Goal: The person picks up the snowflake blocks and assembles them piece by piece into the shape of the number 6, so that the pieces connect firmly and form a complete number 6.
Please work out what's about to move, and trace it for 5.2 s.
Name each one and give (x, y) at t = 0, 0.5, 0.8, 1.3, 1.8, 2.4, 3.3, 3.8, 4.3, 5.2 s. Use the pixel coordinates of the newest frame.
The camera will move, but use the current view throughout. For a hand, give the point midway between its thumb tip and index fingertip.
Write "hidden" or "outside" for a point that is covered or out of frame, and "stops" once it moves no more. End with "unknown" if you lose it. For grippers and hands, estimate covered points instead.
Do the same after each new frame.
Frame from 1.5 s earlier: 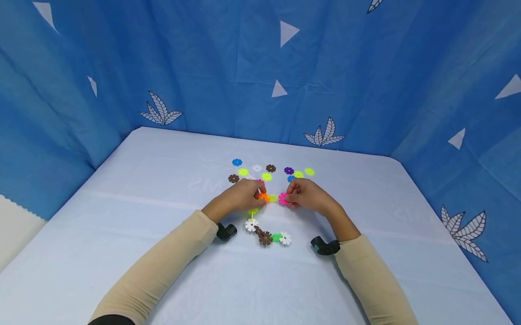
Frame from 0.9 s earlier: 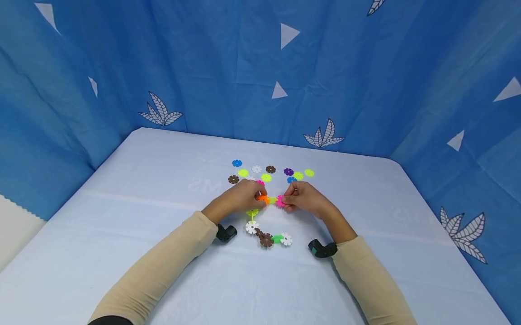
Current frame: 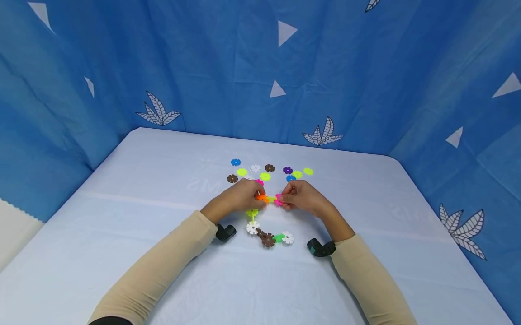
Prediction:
multicolored snowflake block assembly: (252, 214) (251, 213) (251, 214) (251, 214) (251, 214) (248, 215) (245, 219) (245, 219) (245, 222) (244, 226)
pink snowflake block: (278, 200) (277, 200) (277, 200) (277, 200) (277, 200) (272, 199) (268, 200) (268, 201) (265, 200) (263, 203)
blue snowflake block: (291, 178) (291, 178) (291, 178) (295, 191) (290, 200) (281, 202) (276, 202) (274, 202) (272, 201) (270, 203)
right hand: (281, 199) (295, 186) (295, 186) (297, 193) (294, 203) (285, 206) (278, 207) (276, 207) (274, 203) (298, 179)

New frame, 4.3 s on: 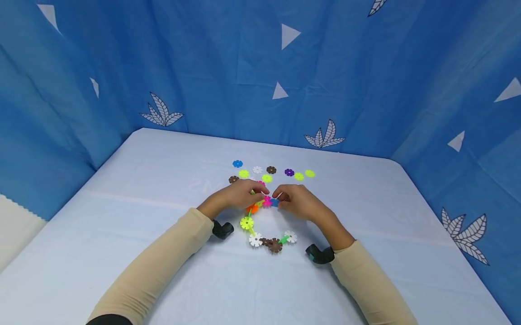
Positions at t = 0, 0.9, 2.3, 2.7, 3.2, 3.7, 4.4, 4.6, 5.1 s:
multicolored snowflake block assembly: (247, 223) (246, 227) (246, 226) (246, 228) (247, 231) stops
neon yellow snowflake block: (299, 176) (298, 179) (283, 202) (281, 203) (280, 204) (278, 204) stops
neon yellow snowflake block: (309, 173) (309, 173) (309, 173) (309, 173) (309, 173) (309, 173) (309, 174) (310, 179) (305, 200)
right hand: (275, 205) (300, 181) (286, 202) (284, 202) (282, 204) (280, 204) (309, 174) (312, 182) (306, 202)

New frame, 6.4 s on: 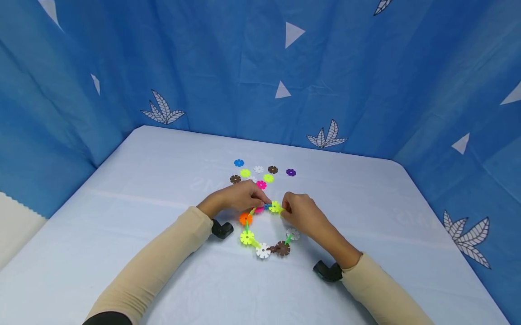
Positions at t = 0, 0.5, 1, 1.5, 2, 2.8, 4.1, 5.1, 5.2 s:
multicolored snowflake block assembly: (247, 237) (247, 239) (248, 241) (250, 244) (250, 244) (250, 244) (254, 246) (257, 253) (257, 254)
pink snowflake block: (259, 209) (258, 210) (257, 211) (254, 210) (254, 211) (254, 211) (251, 214) (244, 219) (244, 219)
blue snowflake block: (267, 207) (267, 206) (265, 206) (262, 207) (262, 208) (262, 207) (260, 210) (251, 214) (251, 214)
neon yellow snowflake block: (275, 207) (275, 207) (273, 206) (270, 206) (270, 206) (270, 206) (268, 206) (258, 209) (258, 209)
neon yellow snowflake block: (282, 210) (280, 209) (279, 208) (279, 209) (279, 209) (279, 210) (277, 209) (267, 209) (267, 209)
purple snowflake block: (291, 172) (291, 172) (291, 172) (291, 172) (291, 172) (291, 172) (291, 172) (291, 178) (290, 184)
right hand: (282, 215) (280, 214) (278, 212) (280, 214) (284, 216) (289, 221) (290, 220) (293, 179) (294, 186)

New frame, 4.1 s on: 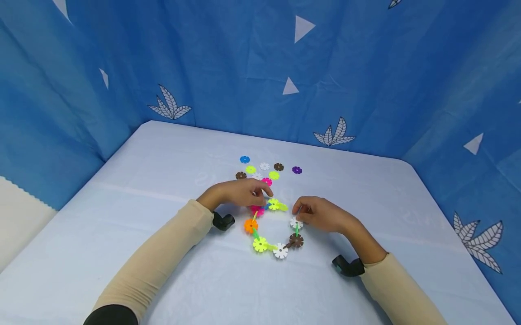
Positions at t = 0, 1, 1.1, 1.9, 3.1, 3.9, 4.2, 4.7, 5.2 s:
multicolored snowflake block assembly: (260, 244) (262, 251) (263, 252) (263, 251) (265, 254) (265, 255) (266, 255) (268, 256) (272, 259)
pink snowflake block: (257, 211) (250, 217) (250, 217) (250, 217) (249, 219) (249, 221) (248, 221) (249, 222) (248, 227)
blue snowflake block: (265, 208) (257, 211) (257, 211) (257, 211) (256, 213) (255, 214) (255, 214) (255, 215) (254, 218)
neon yellow snowflake block: (274, 204) (264, 207) (263, 207) (265, 207) (264, 209) (263, 210) stops
neon yellow snowflake block: (283, 208) (273, 207) (273, 207) (274, 207) (272, 207) (270, 207) stops
purple snowflake block: (296, 170) (297, 176) (297, 182) (284, 207) (280, 208) (278, 207) (277, 206) stops
pink snowflake block: (267, 181) (267, 181) (267, 181) (267, 181) (267, 181) (275, 191) (285, 199) (284, 210) (281, 210)
right hand: (296, 219) (299, 177) (300, 184) (287, 207) (281, 208) (275, 193) (287, 200) (288, 214) (284, 216)

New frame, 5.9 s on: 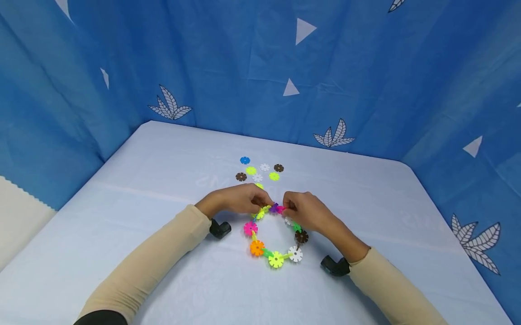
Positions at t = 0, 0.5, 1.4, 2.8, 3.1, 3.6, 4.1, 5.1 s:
multicolored snowflake block assembly: (276, 260) (275, 259) (287, 256) (293, 256) (293, 256) (293, 256) (291, 255) (289, 250)
pink snowflake block: (250, 228) (251, 226) (253, 236) (257, 240) (257, 240) (257, 240) (256, 238) (254, 233)
blue snowflake block: (255, 219) (254, 218) (254, 227) (257, 230) (257, 230) (257, 230) (257, 228) (255, 224)
neon yellow snowflake block: (274, 176) (274, 176) (274, 176) (274, 176) (274, 176) (278, 180) (281, 193) (275, 198)
right hand: (284, 215) (292, 218) (291, 209) (287, 208) (287, 192) (278, 181) (284, 193) (278, 200)

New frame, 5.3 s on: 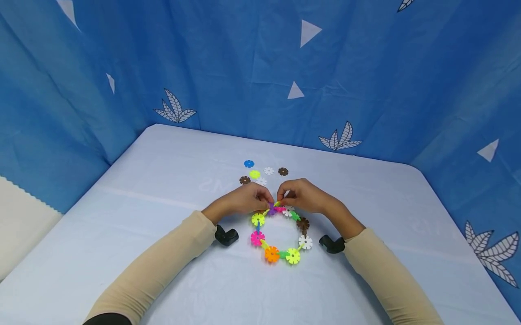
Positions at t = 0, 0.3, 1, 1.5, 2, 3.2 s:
brown snowflake block: (283, 172) (283, 172) (284, 172) (287, 197) (284, 200) (280, 200)
right hand: (279, 205) (277, 207) (284, 175) (290, 195) (286, 199) (281, 200)

